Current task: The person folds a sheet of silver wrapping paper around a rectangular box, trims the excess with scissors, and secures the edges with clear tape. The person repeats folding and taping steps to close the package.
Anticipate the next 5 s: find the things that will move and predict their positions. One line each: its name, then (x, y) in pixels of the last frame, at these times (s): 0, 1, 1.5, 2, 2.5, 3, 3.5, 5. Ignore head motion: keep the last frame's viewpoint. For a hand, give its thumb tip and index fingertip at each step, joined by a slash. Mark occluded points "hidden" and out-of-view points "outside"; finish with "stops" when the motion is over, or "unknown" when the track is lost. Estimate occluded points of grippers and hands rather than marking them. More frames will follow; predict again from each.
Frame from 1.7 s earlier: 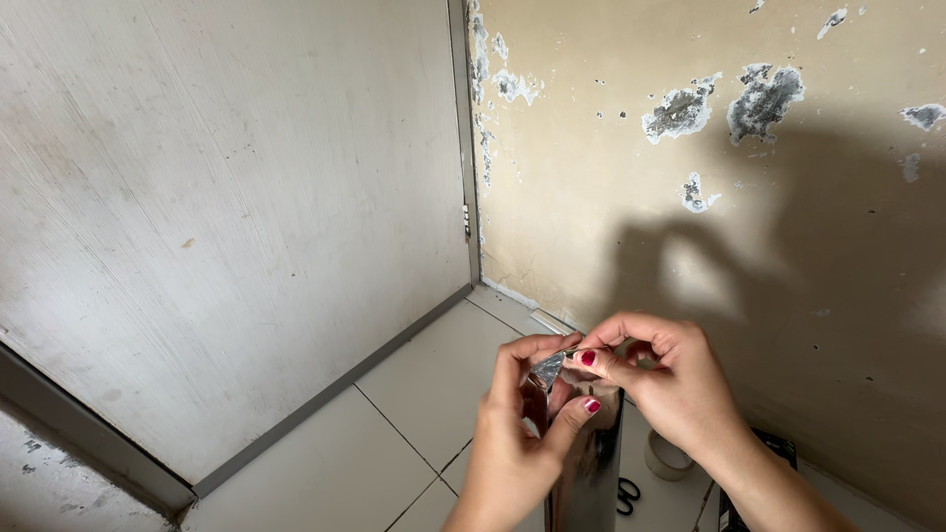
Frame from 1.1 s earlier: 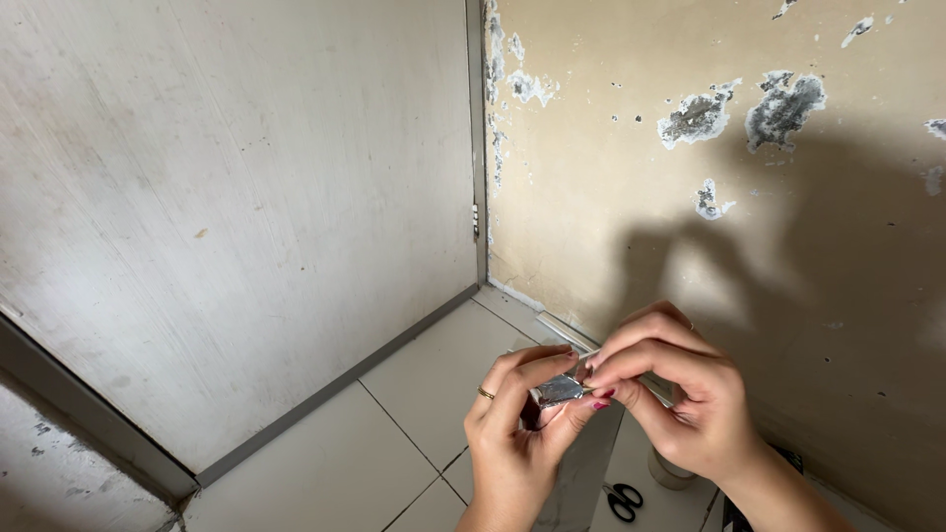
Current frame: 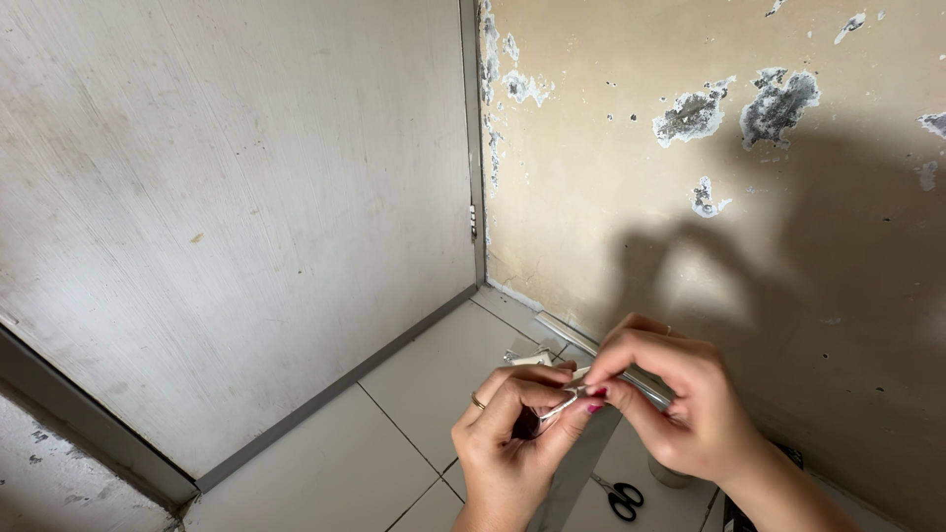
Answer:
box wrapped in silver paper: (569, 443) (549, 440) (548, 408) (593, 398) (580, 381) (561, 382) (578, 383) (569, 509)
left hand: (593, 401)/(561, 398) (565, 412)/(526, 377) (569, 421)/(511, 362) (579, 393)/(574, 375) (575, 388)/(565, 347) (528, 443)/(514, 414) (536, 441)/(531, 397) (573, 508)/(582, 484)
right hand: (599, 384)/(598, 383) (585, 394)/(558, 365) (563, 424)/(562, 384) (611, 397)/(626, 383) (597, 389)/(600, 363) (643, 319)/(656, 290) (676, 307)/(677, 284) (630, 485)/(622, 461)

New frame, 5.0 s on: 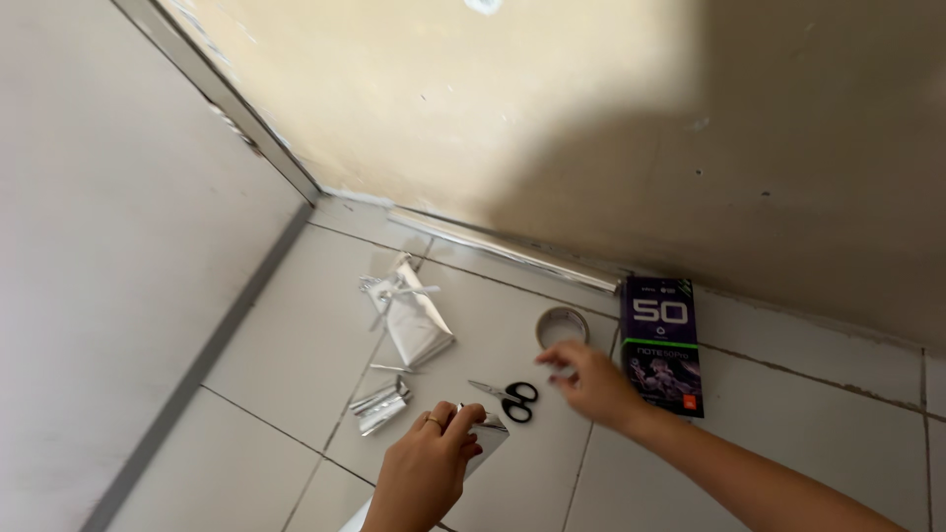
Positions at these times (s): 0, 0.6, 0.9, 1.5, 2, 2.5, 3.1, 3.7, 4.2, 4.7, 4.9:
box wrapped in silver paper: (470, 448) (499, 425) (512, 479) (540, 497) (551, 502) (537, 503) (529, 494) (522, 489) (520, 483) stops
roll of clear tape: (562, 330) (546, 320) (537, 332) (534, 355) (542, 361) (550, 370) (548, 376) (546, 372) (548, 360) (548, 367) (547, 370)
left hand: (476, 443)/(479, 416) (499, 440)/(492, 407) (480, 432)/(481, 414) (494, 431)/(493, 442) (530, 422)/(510, 438) (524, 432)/(501, 427) (513, 429)/(504, 421) (505, 424)/(492, 418) (502, 423)/(491, 397) (504, 421)/(491, 415) (503, 421)/(490, 418)
right hand: (547, 381)/(535, 359) (560, 336)/(549, 322) (562, 339)/(537, 328) (561, 407)/(531, 373) (567, 409)/(534, 373) (562, 427)/(538, 410) (553, 441)/(527, 411) (543, 434)/(521, 396) (547, 430)/(530, 403) (545, 435)/(519, 399) (545, 438)/(520, 401)

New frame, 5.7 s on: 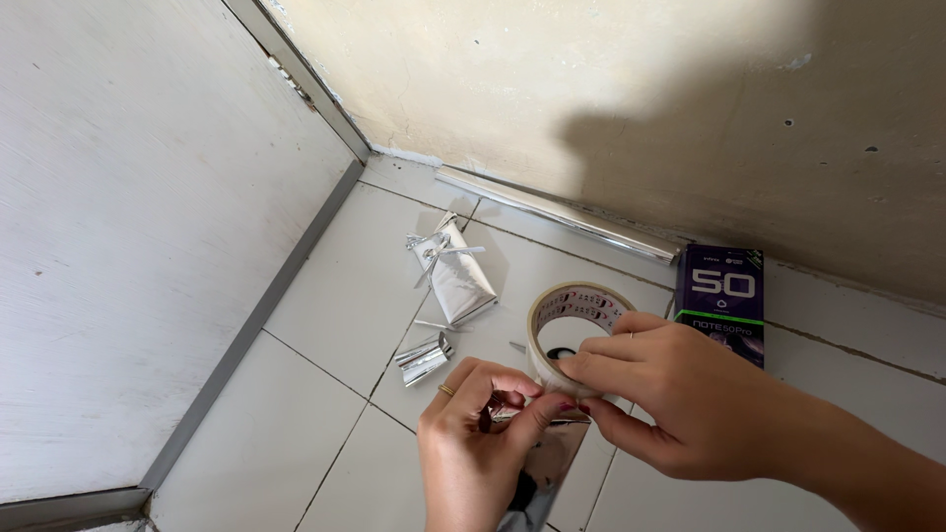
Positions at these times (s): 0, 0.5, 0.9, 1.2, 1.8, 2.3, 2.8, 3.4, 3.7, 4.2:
box wrapped in silver paper: (544, 470) (545, 476) (560, 475) (552, 479) (553, 479) (549, 470) (537, 470) (533, 464) (532, 461) (544, 443)
roll of clear tape: (579, 337) (592, 357) (599, 372) (601, 370) (606, 367) (601, 329) (548, 340) (523, 330) (523, 330) (536, 350)
black-handled scissors: (544, 353) (544, 353) (544, 353) (544, 353) (544, 353) (544, 353) (544, 353) (537, 345) (534, 338) (575, 354)
left hand: (563, 396)/(532, 389) (542, 382)/(533, 387) (541, 387)/(543, 395) (582, 426)/(542, 399) (526, 387)/(543, 390) (528, 379)/(534, 384) (521, 378)/(523, 374) (513, 385)/(511, 374) (510, 380)/(509, 370) (524, 358)/(526, 350)
right hand: (592, 411)/(568, 387) (602, 412)/(579, 389) (595, 406)/(583, 373) (593, 403)/(584, 379) (597, 399)/(582, 373) (574, 383)/(578, 358) (553, 368)/(547, 343) (551, 363)/(541, 350) (564, 381)/(555, 354) (611, 393)/(590, 380)

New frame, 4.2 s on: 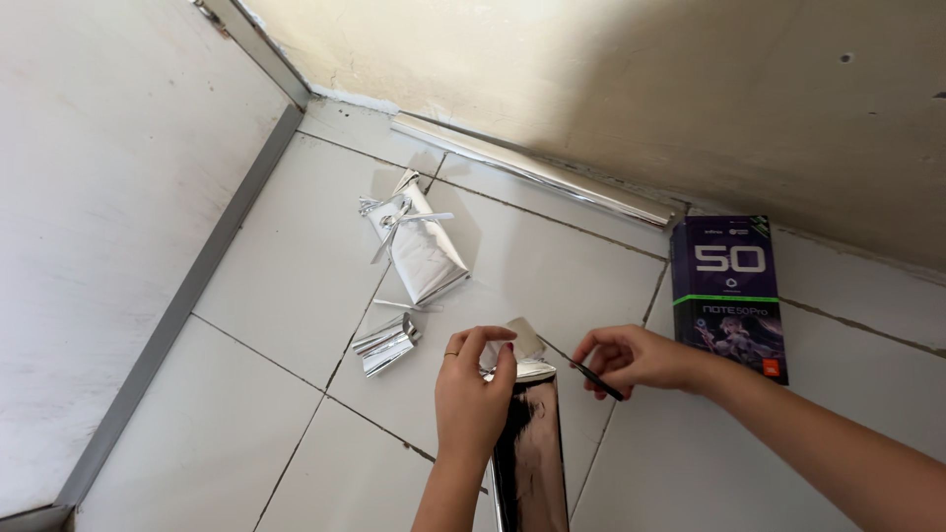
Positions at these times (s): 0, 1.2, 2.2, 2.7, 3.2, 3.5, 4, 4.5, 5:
box wrapped in silver paper: (529, 451) (543, 455) (534, 455) (540, 454) (522, 462) (529, 474) (559, 499) (573, 506) (589, 526)
roll of clear tape: (517, 338) (535, 306) (534, 307) (529, 321) (559, 283) (599, 295) stops
black-handled scissors: (582, 371) (560, 357) (591, 364) (590, 337) (590, 337) (590, 337) (590, 337) (590, 337) hidden
piece of clear tape: hidden hidden (512, 350) (507, 353) (505, 362) (512, 351) (550, 352) (580, 276) (534, 328)
left hand: (503, 350)/(506, 339) (517, 366)/(515, 349) (512, 365)/(511, 354) (497, 356)/(505, 357) (489, 363)/(497, 360) (504, 366)/(509, 351) (543, 388)/(547, 339) (525, 405)/(452, 308) (561, 438)/(493, 409)
right hand: (601, 380)/(576, 364) (559, 363)/(551, 363) (608, 370)/(597, 364) (547, 340)/(526, 302) (570, 326)/(556, 309) (562, 328)/(547, 300) (554, 341)/(557, 339) (632, 337)/(616, 279) (575, 437)/(539, 326)

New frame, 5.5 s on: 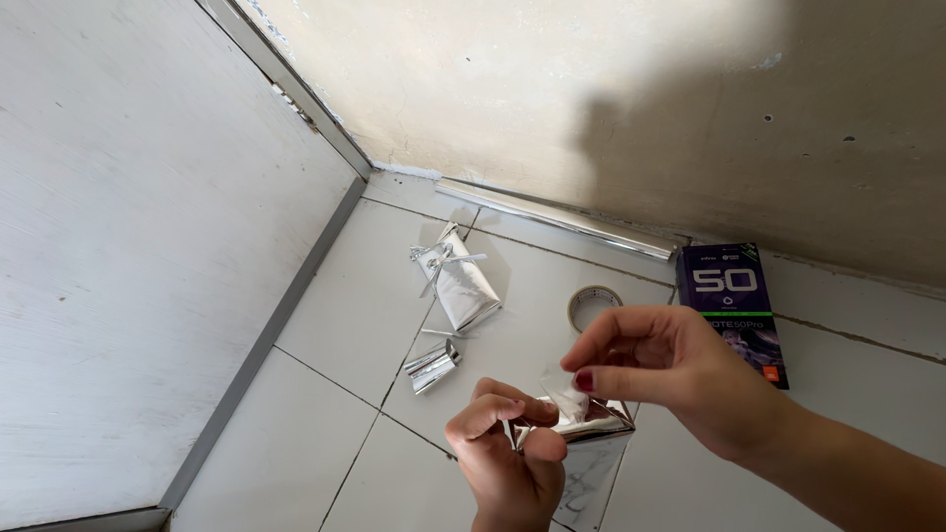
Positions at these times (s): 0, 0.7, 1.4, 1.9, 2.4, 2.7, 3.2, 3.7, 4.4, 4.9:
box wrapped in silver paper: (585, 458) (591, 460) (598, 447) (604, 448) (585, 427) (576, 365) (450, 339) (528, 344) (554, 362) (570, 386)
piece of clear tape: (562, 386) (562, 400) (573, 410) (578, 412) hidden hidden hidden hidden hidden hidden
left hand: (561, 445)/(506, 406) (564, 453)/(506, 419) (572, 479)/(518, 446) (579, 480)/(530, 429) (588, 396)/(536, 365) (544, 350)/(480, 323) (478, 359)/(450, 346) (547, 395)/(529, 358) (537, 372)/(535, 367) (532, 350)/(524, 343)
right hand: (591, 381)/(579, 370) (572, 421)/(578, 397) (575, 400)/(585, 408) (589, 407)/(583, 397) (580, 449)/(553, 389) (595, 353)/(582, 316) (602, 340)/(593, 329) (580, 372)/(577, 342) (576, 360)/(573, 350) (571, 335)/(572, 311)

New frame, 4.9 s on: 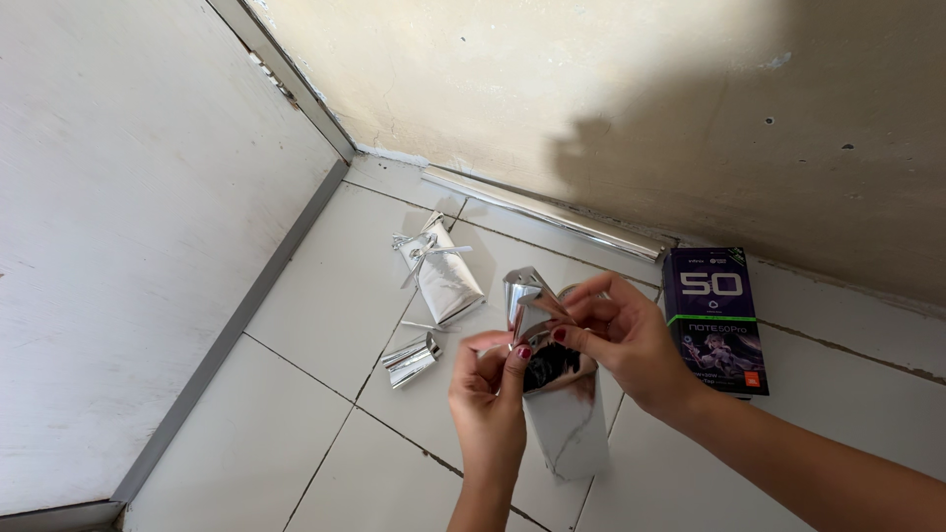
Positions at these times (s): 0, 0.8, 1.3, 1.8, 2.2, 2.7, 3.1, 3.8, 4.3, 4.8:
box wrapped in silver paper: (559, 387) (524, 402) (503, 398) (496, 370) (519, 391) (536, 400) (541, 400) (549, 400) stops
left hand: (521, 349)/(512, 341) (483, 359)/(492, 366) (466, 361)/(449, 361) (503, 376)/(499, 340) (527, 388)/(522, 343) (542, 390)/(544, 346) (544, 387)/(545, 342) (554, 387)/(553, 344) stops
right hand: (562, 334)/(563, 309) (604, 336)/(589, 313) (621, 365)/(594, 344) (621, 368)/(598, 349) (633, 366)/(593, 345) (635, 376)/(599, 359) (630, 370)/(608, 358) (627, 374)/(608, 359) (622, 381)/(604, 359) (615, 381)/(592, 363)

